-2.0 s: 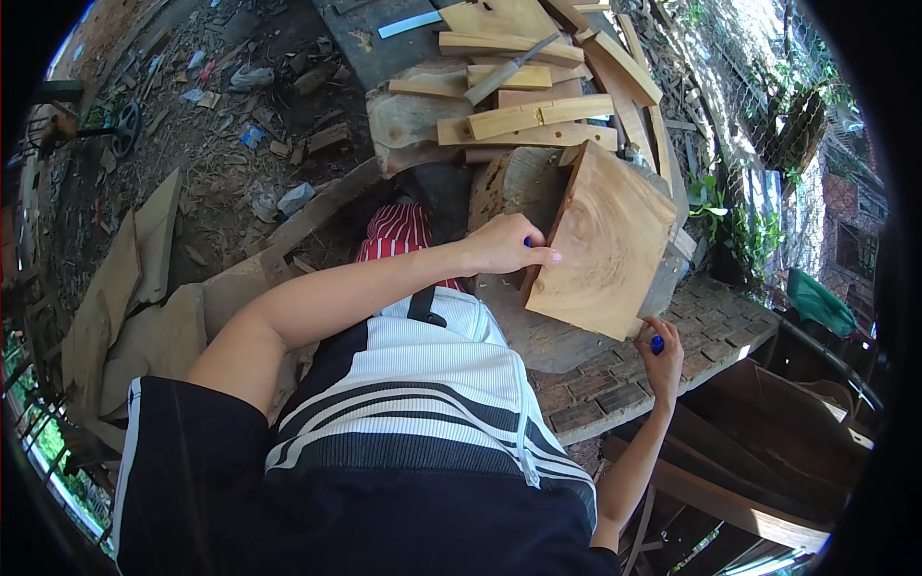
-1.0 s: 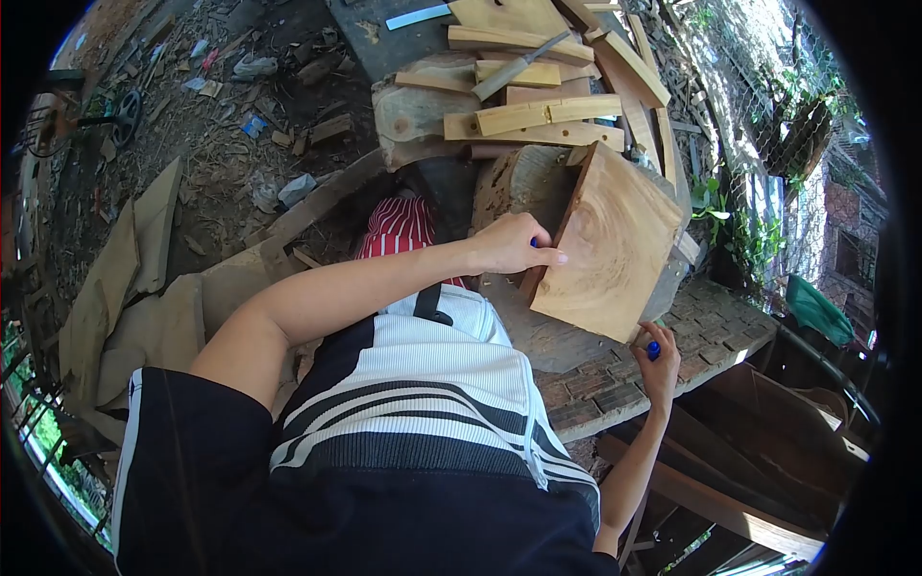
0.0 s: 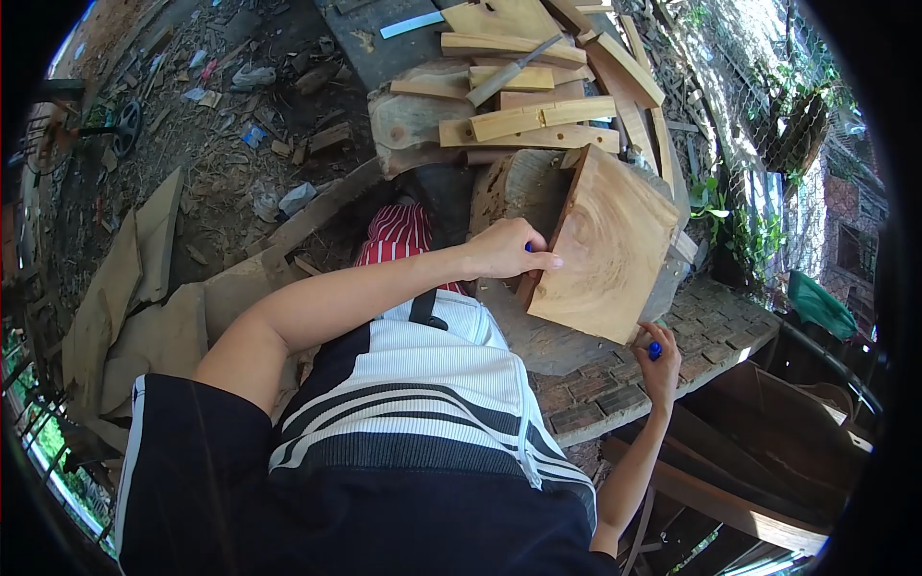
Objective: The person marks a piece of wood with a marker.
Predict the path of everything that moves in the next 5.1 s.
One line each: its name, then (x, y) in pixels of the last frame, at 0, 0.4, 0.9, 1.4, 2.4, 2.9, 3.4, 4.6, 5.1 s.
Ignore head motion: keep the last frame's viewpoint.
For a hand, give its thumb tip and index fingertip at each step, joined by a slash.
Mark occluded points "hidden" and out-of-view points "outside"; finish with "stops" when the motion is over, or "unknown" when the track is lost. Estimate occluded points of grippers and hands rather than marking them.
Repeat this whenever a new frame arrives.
blue marker: (654, 350) (654, 351) (669, 338) (658, 313) (659, 312) (658, 299) (641, 322) (651, 299) (657, 303)
blue marker cap: (529, 246) (529, 247) (525, 246) (533, 229) (534, 227) (529, 230) (535, 231) hidden (506, 275)
wooden beam with marked lines: (637, 337) (641, 334) (665, 346) (665, 346) (665, 346) (665, 346) (665, 346) (665, 346) (512, 283)
left hand: (560, 266)/(538, 268) (561, 267)/(534, 269) (561, 266)/(535, 269) (570, 243)/(547, 242) (569, 250)/(548, 247) (567, 247)/(546, 247) (556, 244)/(544, 238) (558, 238)/(532, 255) (511, 317)/(526, 276)
right hand: (638, 353)/(646, 325) (642, 353)/(648, 325) (656, 324)/(665, 309) (655, 275)/(653, 270) (655, 275)/(657, 268) (652, 278)/(653, 283) (645, 285)/(657, 285) (647, 278)/(644, 290) (646, 276)/(646, 293)

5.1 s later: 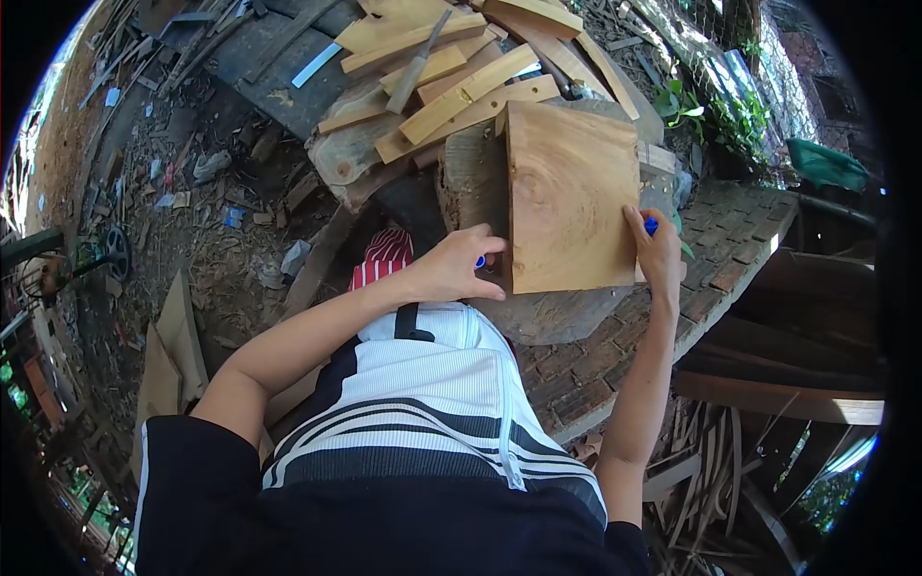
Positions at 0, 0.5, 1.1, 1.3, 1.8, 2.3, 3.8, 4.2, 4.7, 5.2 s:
square wooden board: (573, 199) (571, 194) (573, 193) (573, 190) (571, 192) (571, 192) (575, 196) (571, 201) (589, 213) (586, 212)
blue marker cap: (480, 262) (483, 271) (487, 281) (485, 278) (484, 242) (484, 246) (491, 283) (484, 278) hidden hidden
wooden beam with marked lines: (501, 265) (509, 275) (504, 268) (502, 267) hidden hidden (498, 274) (676, 272) stops
left hand: (499, 301)/(501, 255) (516, 296)/(501, 261) (525, 293)/(508, 255) (525, 297)/(511, 257) (521, 238)/(510, 237) (522, 239)/(511, 238) (504, 293)/(501, 268) (514, 303)/(512, 272) (524, 238)/(511, 246) (520, 239)/(510, 249)
right hand: (627, 206)/(637, 223) (628, 206)/(638, 223) (628, 203)/(639, 220) (628, 203)/(636, 214) (626, 206)/(631, 211) (627, 207)/(632, 210) (626, 205)/(632, 211) (631, 207)/(636, 219) (634, 237)/(633, 229) (632, 237)/(631, 226)

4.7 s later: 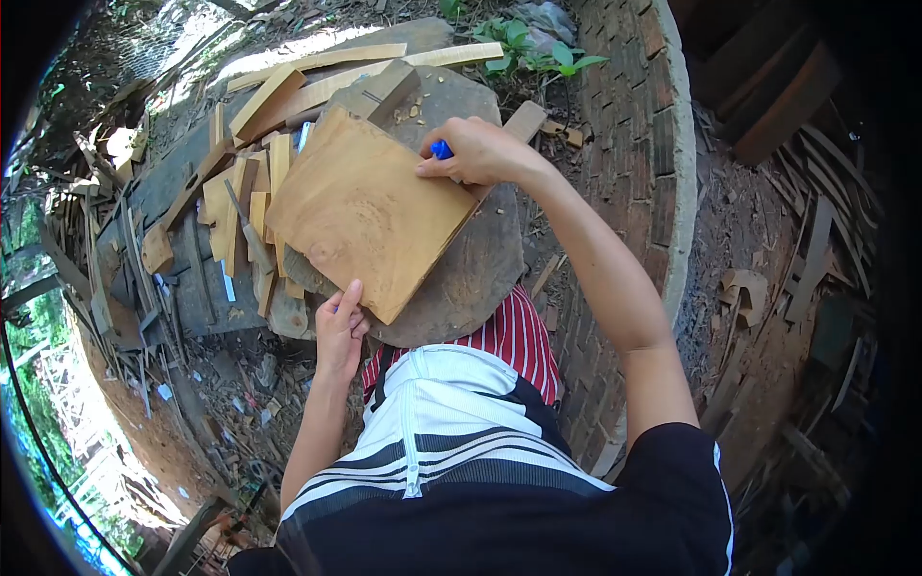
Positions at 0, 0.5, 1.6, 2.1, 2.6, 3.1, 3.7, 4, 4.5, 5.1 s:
blue marker: (442, 151) (444, 151) (466, 158) (463, 160) (466, 160) (464, 158) (498, 141) (540, 162) (537, 172) (516, 168)
blue marker cap: hidden hidden (328, 303) (339, 292) (340, 289) (336, 295) (347, 251) (354, 226) (368, 180) (367, 182)
left hand: (355, 283)/(357, 295) (355, 286)/(361, 296) (329, 274)/(352, 286) (335, 274)/(362, 278) (339, 272)/(365, 278) (342, 270)/(365, 289) (387, 165)/(385, 140) (394, 176)/(395, 139) (386, 184)/(410, 150) (384, 189)/(414, 156)
right hand: (419, 174)/(432, 156) (419, 175)/(429, 156) (411, 171)/(419, 162) (409, 168)/(422, 160) (409, 162)/(424, 153) (407, 163)/(423, 156) (438, 114)/(448, 123) (592, 126)/(543, 148) (524, 163)/(532, 166) (502, 155)/(514, 165)

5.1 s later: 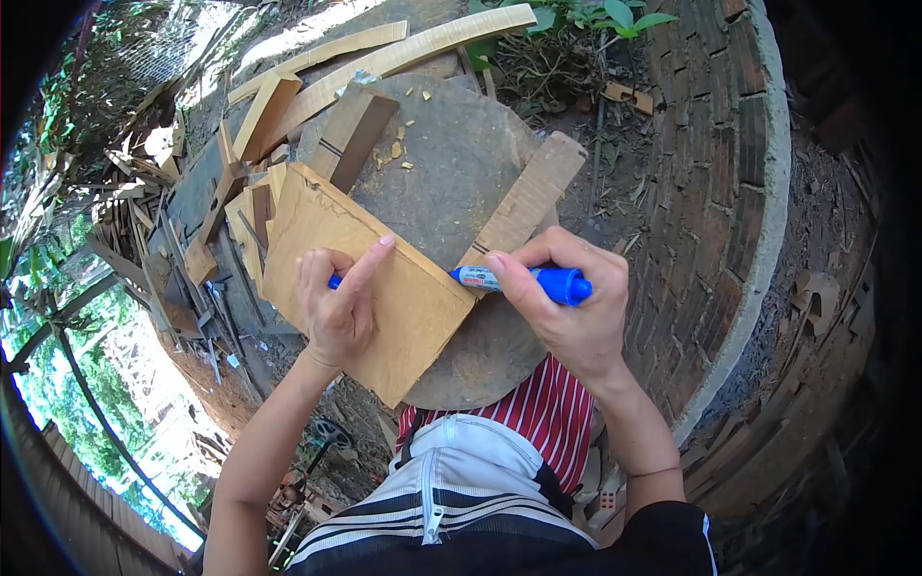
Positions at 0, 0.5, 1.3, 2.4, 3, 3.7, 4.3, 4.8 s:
square wooden board: (366, 282) (365, 283) (364, 287) (342, 287) stops
blue marker: (519, 282) (541, 304) (561, 325) (376, 462) (413, 474) (438, 447) (426, 464) (477, 464)
blue marker cap: (336, 282) (336, 281) (335, 281) (317, 406) hidden hidden (370, 440) (333, 403)
left hand: (365, 274)/(388, 240) (363, 273)/(388, 238) (363, 274)/(388, 237) (333, 407)/(258, 344) (401, 415)/(385, 384) (411, 404)/(401, 374) (358, 445)/(375, 425) (333, 415)/(342, 396)
right hand: (495, 264)/(518, 272) (523, 283)/(545, 299) (538, 300)/(561, 315) (366, 466)/(372, 441) (423, 480)/(391, 461) (425, 451)/(429, 446) (427, 478)/(423, 446) (480, 473)/(470, 446)

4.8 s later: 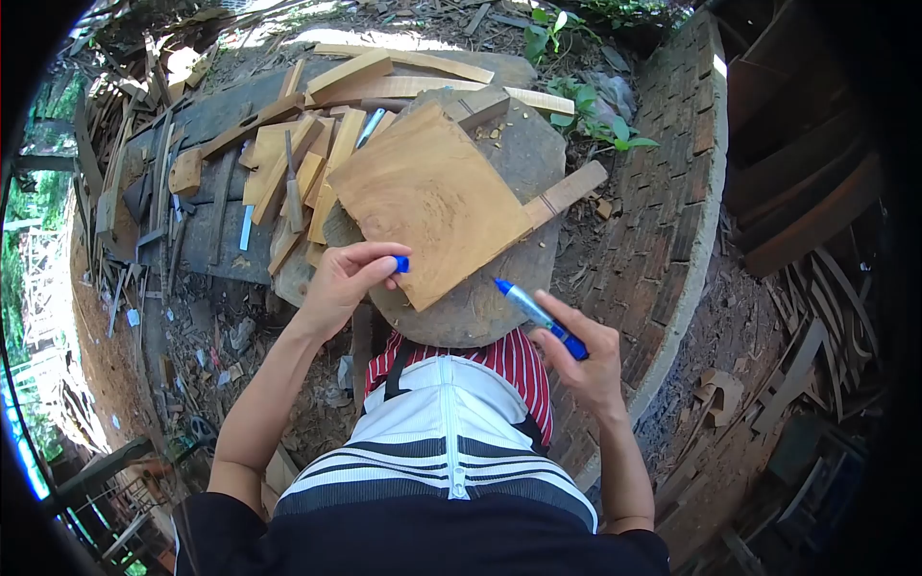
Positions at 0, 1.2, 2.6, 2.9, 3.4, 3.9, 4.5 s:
square wooden board: (428, 202) (433, 203) (428, 199) (433, 196) (431, 197) (449, 190) (434, 198)
blue marker: (542, 318) (620, 198) (511, 168) (512, 168) (505, 169) (512, 184) (511, 190)
blue marker cap: (401, 264) hidden hidden hidden hidden (402, 335) (417, 323)
wooden beam with marked lines: (562, 196) (554, 200) (415, 298) (415, 298) (415, 298) (415, 298) (433, 298)
left hand: (399, 272)/(409, 262) (386, 242)/(389, 245) (343, 236)/(332, 218) (337, 212)/(323, 189) (342, 212)/(326, 188) (408, 320)/(395, 294) (431, 317)/(400, 284)
right hand: (538, 333)/(543, 296) (607, 203)/(606, 165) (471, 171)/(471, 152) (472, 160)/(476, 149) (464, 159)/(470, 156) (467, 178)/(478, 176) (467, 177)/(478, 181)

